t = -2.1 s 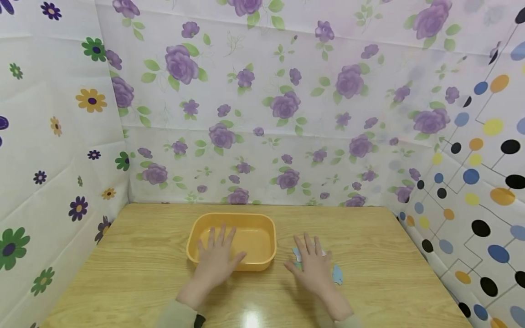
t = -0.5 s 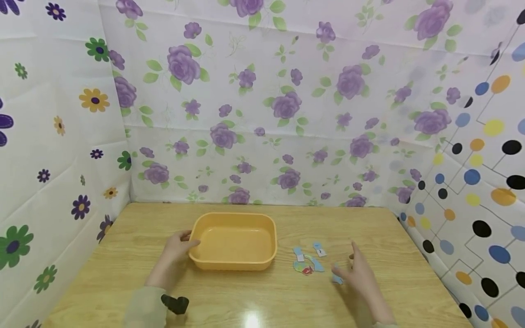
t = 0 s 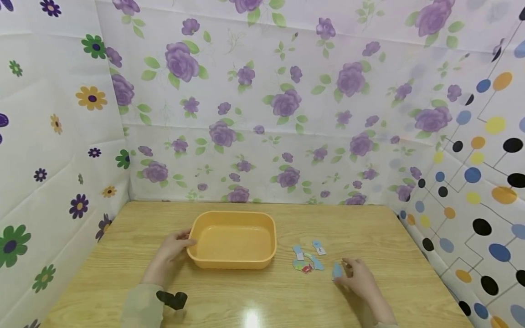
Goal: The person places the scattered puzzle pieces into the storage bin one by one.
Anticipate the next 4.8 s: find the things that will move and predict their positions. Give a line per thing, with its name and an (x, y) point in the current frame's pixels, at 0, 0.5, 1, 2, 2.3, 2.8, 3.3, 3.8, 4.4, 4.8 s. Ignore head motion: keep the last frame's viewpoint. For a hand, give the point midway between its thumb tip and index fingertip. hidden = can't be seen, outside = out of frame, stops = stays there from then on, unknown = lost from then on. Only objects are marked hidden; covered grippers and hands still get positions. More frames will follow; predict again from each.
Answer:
orange plastic storage bin: (232, 240) (235, 242) (239, 247) (246, 253) stops
plain light blue puzzle piece: (337, 272) (337, 271) (337, 272) (337, 270) (338, 269) (338, 263) (316, 237) (267, 214) (221, 232) (217, 241)
left hand: (194, 235) (196, 237) (201, 242) (206, 245) (206, 245) (203, 242) stops
right hand: (334, 266) (332, 269) (332, 270) (332, 267) (333, 265) (333, 259) (312, 234) (266, 213) (221, 229) (217, 242)

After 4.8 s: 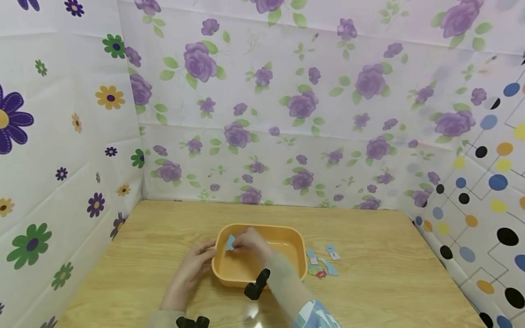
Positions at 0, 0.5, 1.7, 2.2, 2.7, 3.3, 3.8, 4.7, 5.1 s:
right hand: (230, 243) (228, 246) (251, 216) (306, 209) (328, 225) (330, 237) (328, 246) stops

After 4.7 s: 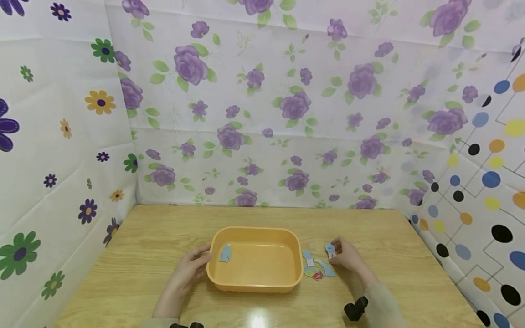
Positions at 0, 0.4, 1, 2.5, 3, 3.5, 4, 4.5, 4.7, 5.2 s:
blue and white puzzle piece with a dark mark: (331, 251) (331, 250) (333, 250) (279, 217) (259, 226) (247, 235) (241, 243) (239, 250) stops
right hand: (325, 250) (326, 248) (329, 246) (276, 212) (256, 221) (245, 230) (239, 238) (238, 245) stops

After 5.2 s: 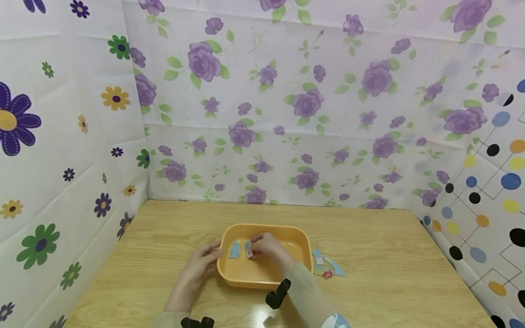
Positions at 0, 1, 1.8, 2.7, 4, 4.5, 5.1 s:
right hand: (247, 243) (262, 227) (309, 222) (331, 247) (330, 264) stops

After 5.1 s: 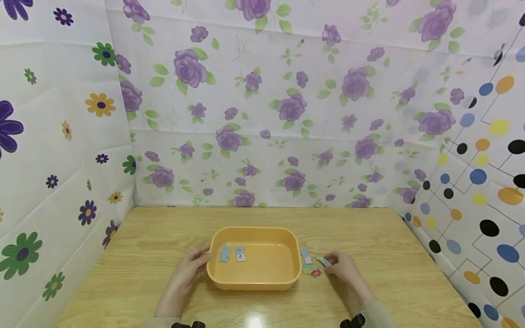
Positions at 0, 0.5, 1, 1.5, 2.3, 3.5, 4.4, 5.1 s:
curved blue puzzle piece with a green tip: (325, 262) (328, 264) (331, 261) (329, 255) (307, 235) (254, 239) (254, 252) (254, 256)
right hand: (320, 262) (324, 259) (327, 255) (326, 252) (303, 231) (252, 235) (251, 248) (256, 246)

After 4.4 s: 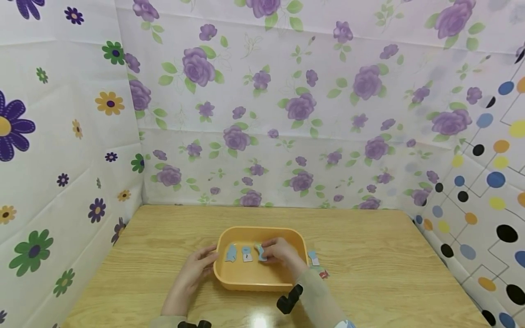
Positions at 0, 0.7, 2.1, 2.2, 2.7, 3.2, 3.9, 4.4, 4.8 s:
right hand: (258, 248) (263, 246) (300, 225) (302, 226) (311, 235) (312, 246) (309, 252) stops

